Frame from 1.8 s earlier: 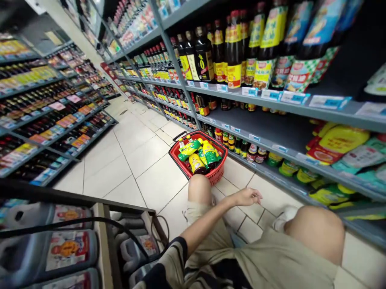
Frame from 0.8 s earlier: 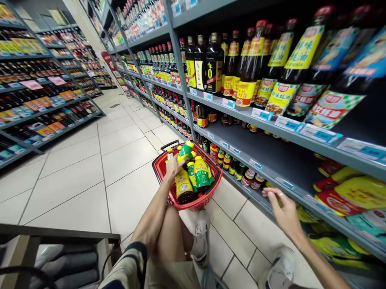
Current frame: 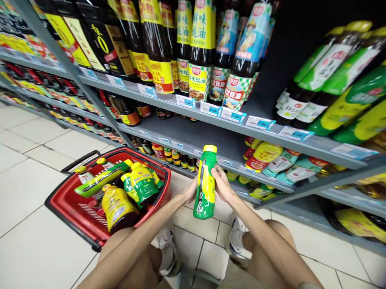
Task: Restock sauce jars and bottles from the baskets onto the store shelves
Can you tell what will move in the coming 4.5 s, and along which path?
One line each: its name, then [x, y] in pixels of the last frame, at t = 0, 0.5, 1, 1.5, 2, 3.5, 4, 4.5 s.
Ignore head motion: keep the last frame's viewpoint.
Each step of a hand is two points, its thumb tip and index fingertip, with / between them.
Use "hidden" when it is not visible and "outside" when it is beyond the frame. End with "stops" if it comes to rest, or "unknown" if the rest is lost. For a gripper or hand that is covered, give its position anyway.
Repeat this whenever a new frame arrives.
green squeeze bottle with yellow cap and label: [206, 183] [209, 174] [208, 174] [207, 182] [205, 179] [206, 174] [201, 173] [206, 192]
left hand: [203, 169]/[214, 175] [203, 167]/[207, 166] [200, 165]/[209, 167] [201, 171]/[212, 174] [197, 170]/[206, 173] [197, 169]/[208, 169] [191, 167]/[204, 167] [207, 190]/[208, 186]
right hand: [212, 168]/[211, 169] [219, 164]/[218, 161] [218, 168]/[218, 159] [217, 174]/[217, 165] [214, 173]/[215, 164] unknown

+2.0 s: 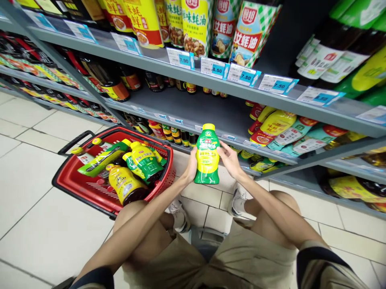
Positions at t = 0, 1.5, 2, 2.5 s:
green squeeze bottle with yellow cap and label: [207, 155] [208, 150] [202, 150] [209, 168]
left hand: [198, 146]/[208, 149] [198, 146]/[209, 146] [191, 144]/[205, 143] [210, 166]/[210, 162]

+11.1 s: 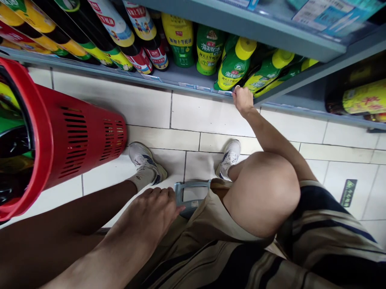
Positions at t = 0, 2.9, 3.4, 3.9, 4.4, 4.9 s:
left hand: [177, 202]/[170, 200] [177, 202]/[174, 192] unknown

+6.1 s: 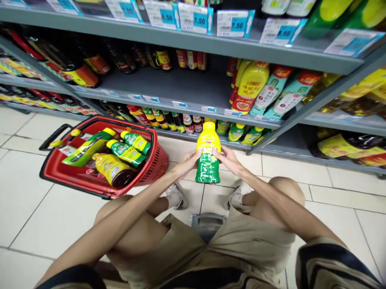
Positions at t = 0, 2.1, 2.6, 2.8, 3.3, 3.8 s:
yellow squeeze bottle with green base: [208, 153] hidden [209, 124] stops

